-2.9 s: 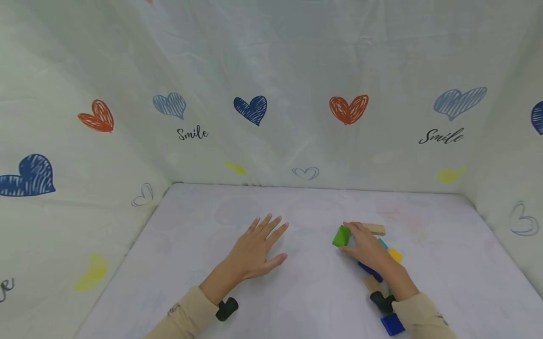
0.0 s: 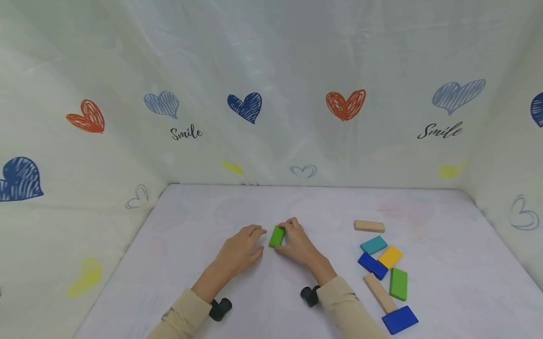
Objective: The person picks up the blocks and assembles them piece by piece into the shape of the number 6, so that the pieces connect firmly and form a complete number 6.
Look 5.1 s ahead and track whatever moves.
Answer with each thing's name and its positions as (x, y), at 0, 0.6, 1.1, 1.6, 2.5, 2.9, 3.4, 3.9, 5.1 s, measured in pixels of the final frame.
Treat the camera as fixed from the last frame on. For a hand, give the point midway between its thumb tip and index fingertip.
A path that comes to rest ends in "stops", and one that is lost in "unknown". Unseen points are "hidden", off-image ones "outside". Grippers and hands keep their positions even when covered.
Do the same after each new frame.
plain wooden block: (369, 226) (369, 226) (369, 226) (369, 226) (369, 226) (369, 225) (368, 225) (369, 225) (354, 212)
left hand: (261, 242) (262, 238) (264, 233) (271, 234) stops
right hand: (274, 238) (279, 236) (302, 223) (341, 217) (380, 224) (378, 228) (378, 229) (379, 229) (362, 211)

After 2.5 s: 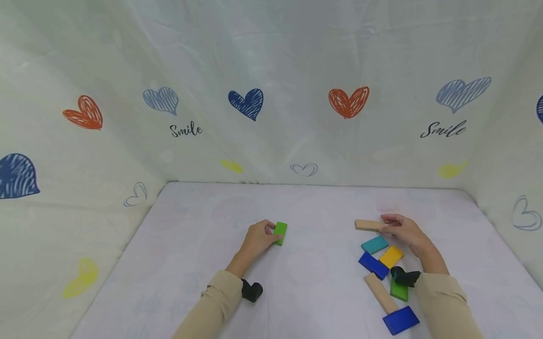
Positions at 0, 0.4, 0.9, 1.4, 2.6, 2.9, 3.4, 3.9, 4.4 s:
plain wooden block: (370, 225) (370, 225) (370, 224) (371, 224) (355, 211) (337, 210) (310, 210) (298, 211) (291, 212)
right hand: (381, 224) (379, 227) (379, 229) (380, 229) (363, 210) (346, 209) (317, 208) (305, 205) (299, 209)

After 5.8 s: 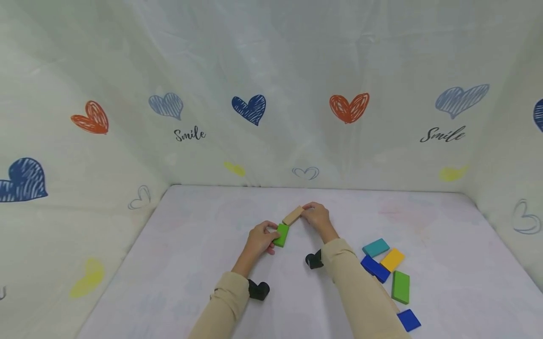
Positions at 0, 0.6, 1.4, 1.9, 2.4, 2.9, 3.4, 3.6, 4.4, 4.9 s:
dark blue rectangular block: (375, 268) (375, 268) (375, 268) (374, 267) (373, 266) (373, 265) (374, 261) (369, 259) (326, 264) (306, 265)
right hand: (302, 213) (304, 210) (362, 243) (375, 266) (373, 269) (372, 270) (375, 264) (369, 261) (324, 262) (304, 264)

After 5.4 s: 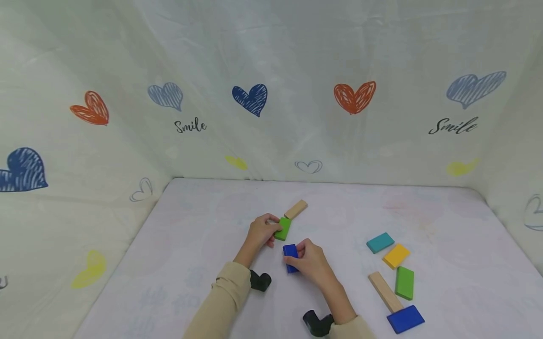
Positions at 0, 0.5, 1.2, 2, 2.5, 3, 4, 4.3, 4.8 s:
dark blue rectangular block: (291, 258) (284, 257) (279, 253) stops
right hand: (289, 258) (282, 255) (281, 252) (281, 251) (282, 251) (282, 250) (330, 266) (359, 273) (404, 289)

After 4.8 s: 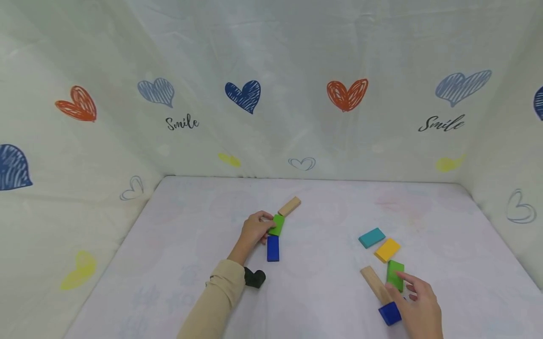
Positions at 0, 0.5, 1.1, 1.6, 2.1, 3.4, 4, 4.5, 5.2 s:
green rectangular block: (395, 275) (396, 276) (395, 274) (396, 274) (398, 273) (290, 278) (279, 284) (276, 279) (276, 276)
right hand: (394, 282) (401, 287) (400, 287) (403, 288) (412, 283) (296, 283) (281, 287) (278, 284) (277, 281)

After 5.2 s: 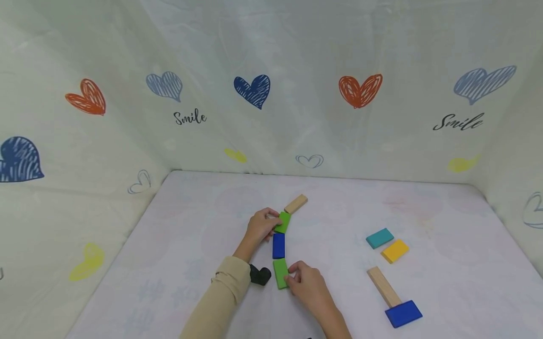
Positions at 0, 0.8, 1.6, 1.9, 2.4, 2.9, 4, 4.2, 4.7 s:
plain wooden block: (384, 286) (384, 286) (384, 286) (384, 286) (380, 281) (379, 279) (352, 267) (346, 262) (327, 250)
right hand: (283, 279) (283, 278) (357, 263) (371, 267) (372, 272) (374, 269) (360, 253) (356, 251) (337, 245)

